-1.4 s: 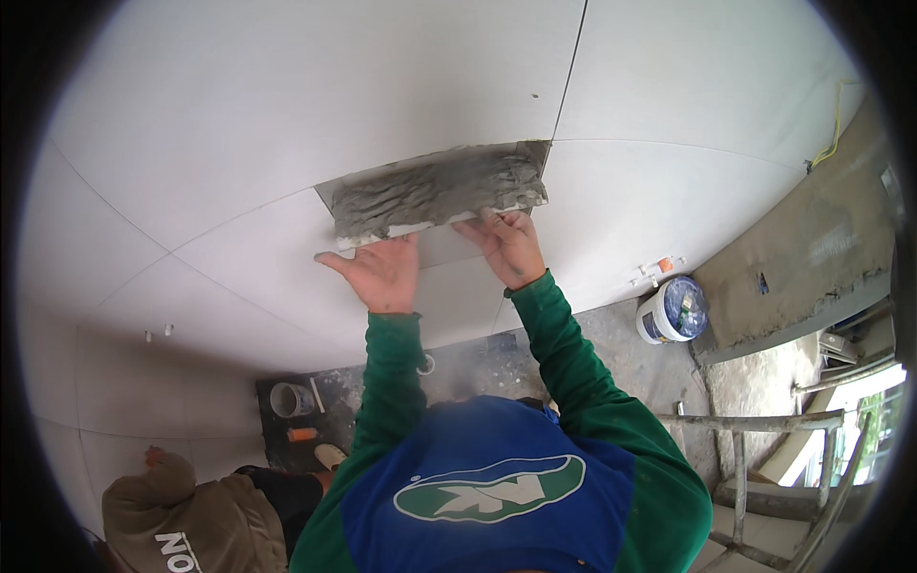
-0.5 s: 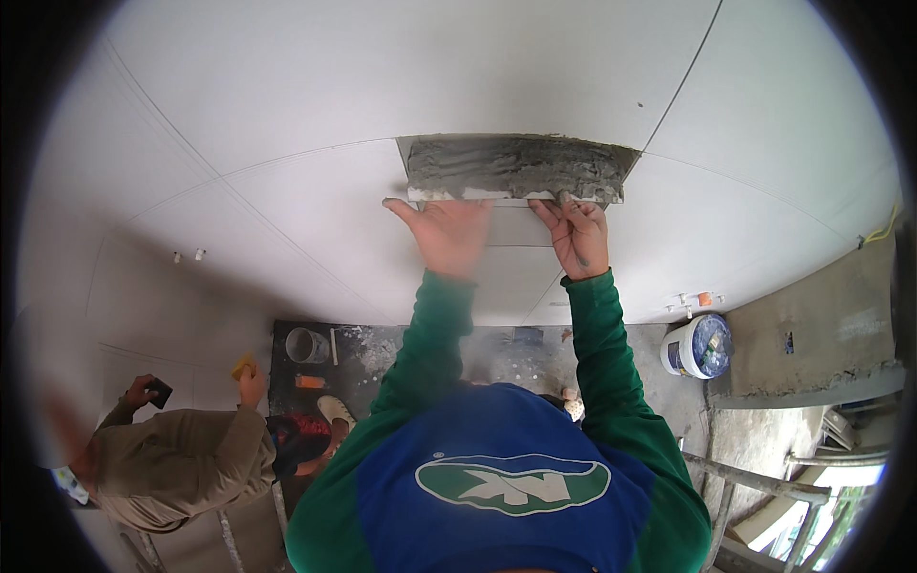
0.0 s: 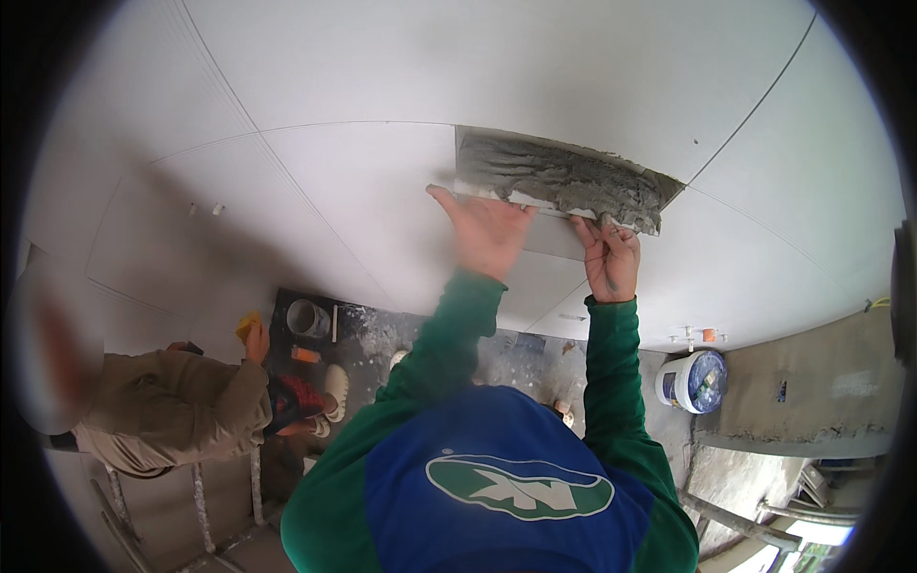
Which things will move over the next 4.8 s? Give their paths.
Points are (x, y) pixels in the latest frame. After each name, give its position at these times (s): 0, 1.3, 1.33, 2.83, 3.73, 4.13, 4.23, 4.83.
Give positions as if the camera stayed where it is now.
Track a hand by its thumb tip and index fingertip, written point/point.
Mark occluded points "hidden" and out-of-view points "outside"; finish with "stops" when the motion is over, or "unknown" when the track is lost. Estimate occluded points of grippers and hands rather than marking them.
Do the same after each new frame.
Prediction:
mortar-coated white rectangular tile: (559, 179) (564, 187) (568, 185) (549, 175) (541, 179) (557, 178) (563, 174) (573, 162)
left hand: (430, 184)/(495, 160) (424, 170)/(477, 139) (426, 170)/(478, 139) (416, 167)/(468, 142) (436, 178)/(484, 151) (460, 178)/(502, 158) (465, 174)/(505, 154) (469, 164)/(509, 137)
right hand: (609, 217)/(596, 216) (600, 215)/(585, 213) (600, 214)/(585, 212) (595, 214)/(586, 218) (597, 217)/(588, 203) (605, 211)/(594, 211) (607, 206)/(597, 206) (616, 190)/(610, 189)

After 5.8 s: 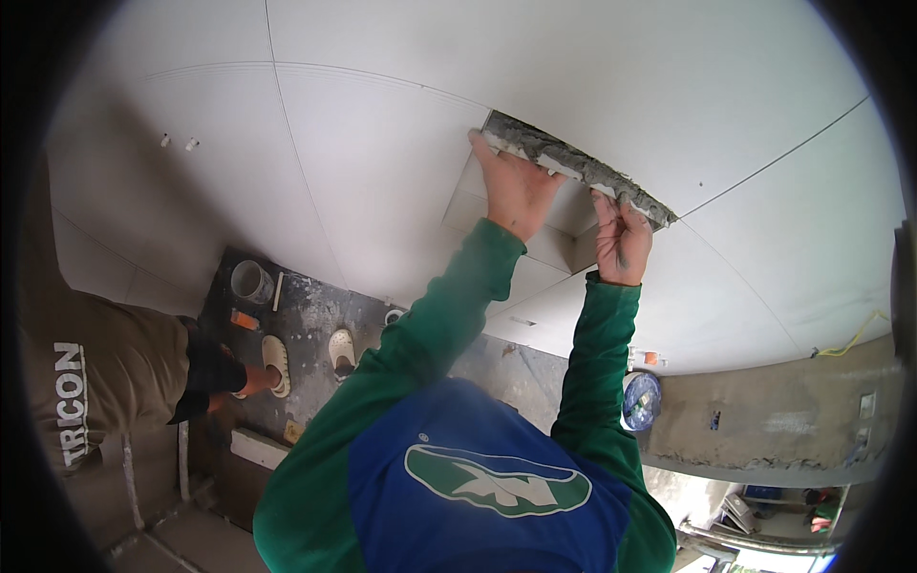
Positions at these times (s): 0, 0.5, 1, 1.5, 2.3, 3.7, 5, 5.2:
mortar-coated white rectangular tile: (579, 165) (574, 166) (573, 178) (568, 196) (557, 173) (573, 169) (589, 171) (576, 164)
left hand: (472, 133)/(534, 116) (463, 138)/(527, 120) (466, 150)/(521, 128) (461, 156)/(519, 143) (463, 114)/(521, 110) (467, 96)/(530, 94) (475, 90)/(537, 87) (465, 91)/(532, 88)
right hand: (627, 202)/(616, 199) (627, 206)/(615, 198) (611, 219)/(599, 215) (598, 251)/(591, 234) (584, 218)/(583, 200) (602, 198)/(590, 188) (609, 192)/(600, 181) (602, 188)/(591, 180)

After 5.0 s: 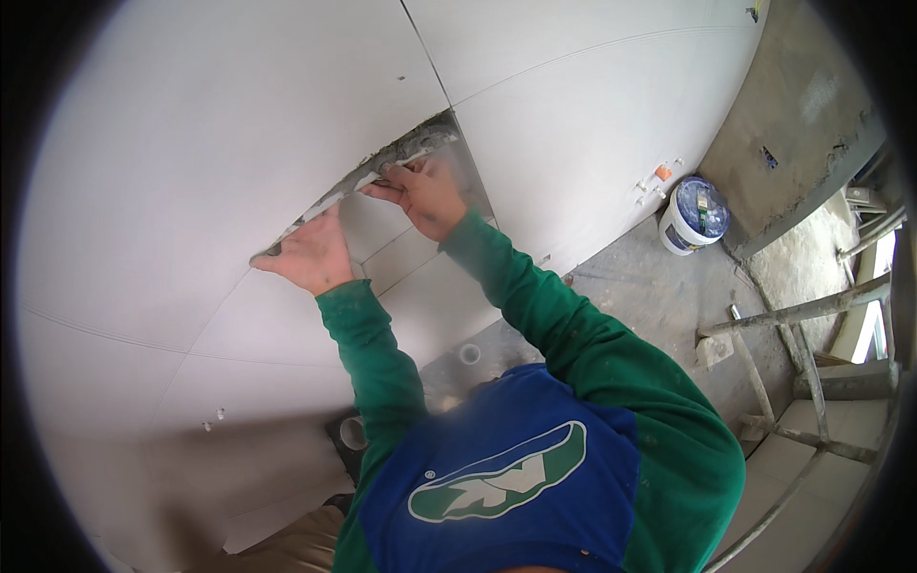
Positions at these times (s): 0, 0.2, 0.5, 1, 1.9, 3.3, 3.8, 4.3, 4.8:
mortar-coated white rectangular tile: (358, 178) (348, 185) (351, 182) (346, 185) (349, 182) (358, 137) (369, 142) (377, 166) (374, 170)
left hand: (242, 256)/(273, 190) (243, 260)/(273, 193) (247, 261)/(273, 191) (250, 260)/(279, 192) (245, 261)/(273, 190) (338, 231)/(297, 208) (367, 226)/(303, 215) (318, 230)/(312, 202) (299, 249)/(283, 225)
right hand: (387, 166)/(374, 169) (383, 169)/(373, 175) (389, 177)/(375, 171) (395, 160)/(386, 168) (383, 159)/(375, 169) (355, 174)/(369, 148) (367, 177)/(370, 158) (394, 174)/(414, 130) (384, 187)/(406, 134)

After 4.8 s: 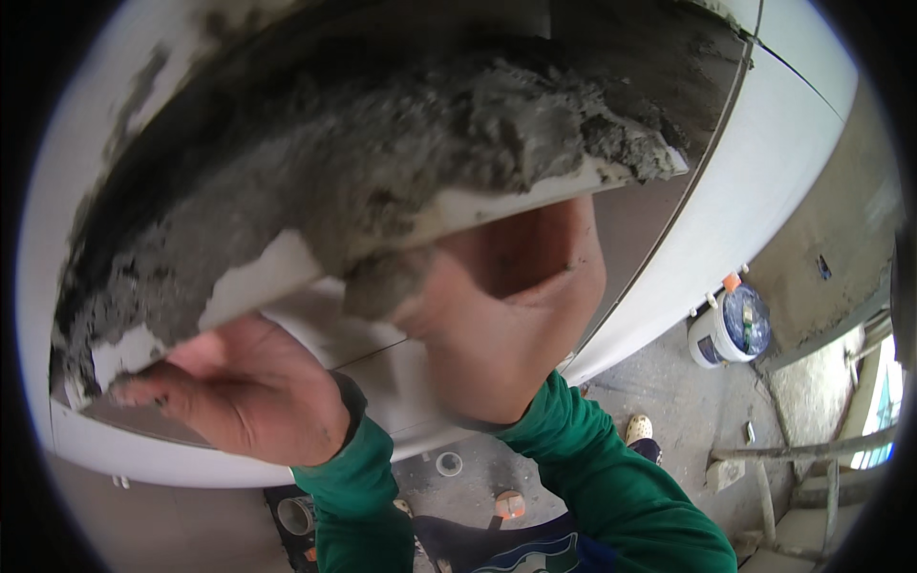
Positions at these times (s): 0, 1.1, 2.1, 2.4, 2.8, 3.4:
mortar-coated white rectangular tile: (351, 201) (155, 173) (174, 240) (209, 254) (218, 254) (258, 356)
left hand: (133, 394)/(118, 306) (79, 367)/(78, 329) (140, 300)/(112, 266) (160, 343)/(145, 290) (97, 390)/(104, 299) (95, 436)/(103, 374)
right hand: (366, 283)/(485, 112) (622, 63)/(533, 27) (578, 127)/(533, 119) (657, 208)/(603, 187) (703, 136)/(608, 72) (716, 217)/(591, 180)

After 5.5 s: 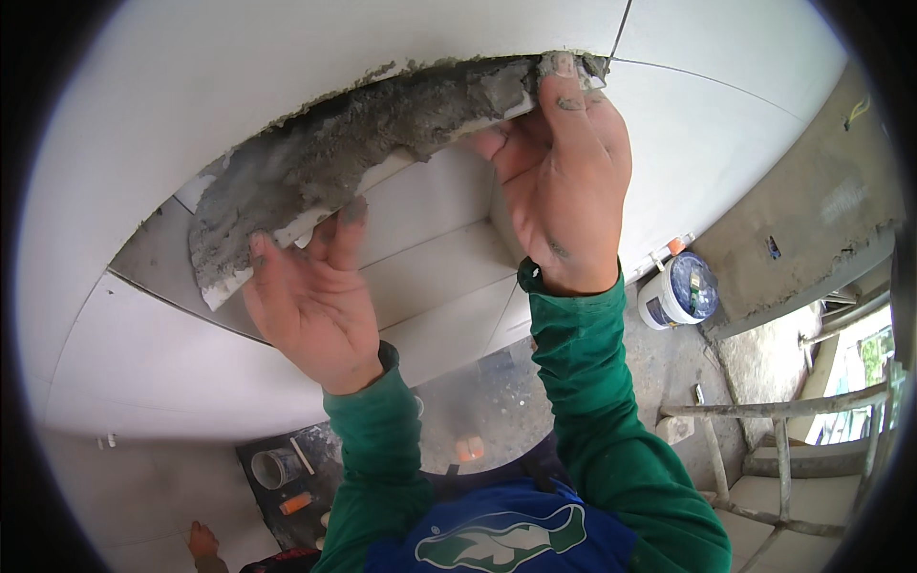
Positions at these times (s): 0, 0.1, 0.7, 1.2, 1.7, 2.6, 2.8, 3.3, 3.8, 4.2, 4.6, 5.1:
mortar-coated white rectangular tile: (365, 140) (362, 133) (373, 122) (401, 81) (401, 52) (392, 45) (383, 44) (290, 86) (283, 88) (269, 108) (262, 108) (269, 114)
left hand: (255, 259)/(266, 200) (247, 251)/(264, 199) (231, 240)/(247, 178) (229, 205)/(237, 140) (218, 210)/(231, 133) (180, 194)/(217, 108) (177, 196)/(215, 105) (186, 181)/(261, 126) (160, 191)/(232, 125) (148, 246)/(182, 187) (122, 257)/(159, 183) (123, 261)/(160, 186)
right hand: (561, 62)/(509, 76) (558, 58)/(508, 67) (559, 68)/(511, 61) (497, 78)/(491, 21) (513, 65)/(493, 33) (504, 39)/(485, 42) (487, 36)/(472, 47) (534, 44)/(505, 11) (527, 42)/(488, 13) (508, 38)/(483, 11) (511, 37)/(498, 3) (508, 37)/(487, 14)

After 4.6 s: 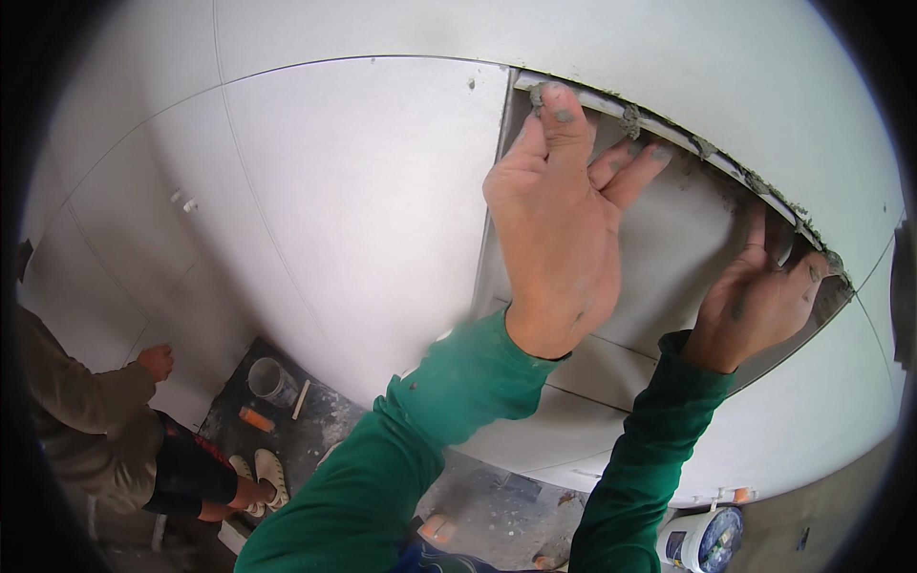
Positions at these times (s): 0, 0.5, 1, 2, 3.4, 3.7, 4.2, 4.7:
mortar-coated white rectangular tile: (699, 150) (713, 161) (722, 142) (705, 188) (735, 185) (738, 147) (745, 138) (774, 153)
left hand: (547, 86)/(601, 95) (553, 89)/(579, 96) (579, 226)/(565, 150) (576, 183)/(599, 121) (522, 84)/(601, 15) (482, 38)/outside (494, 33)/outside (521, 38)/outside
right hand: (820, 247)/(814, 215) (824, 247)/(813, 221) (828, 259)/(820, 225) (639, 193)/(649, 196) (764, 219)/(761, 198) (770, 208)/(778, 195) (742, 170)/(778, 199) (820, 224)/(817, 218)

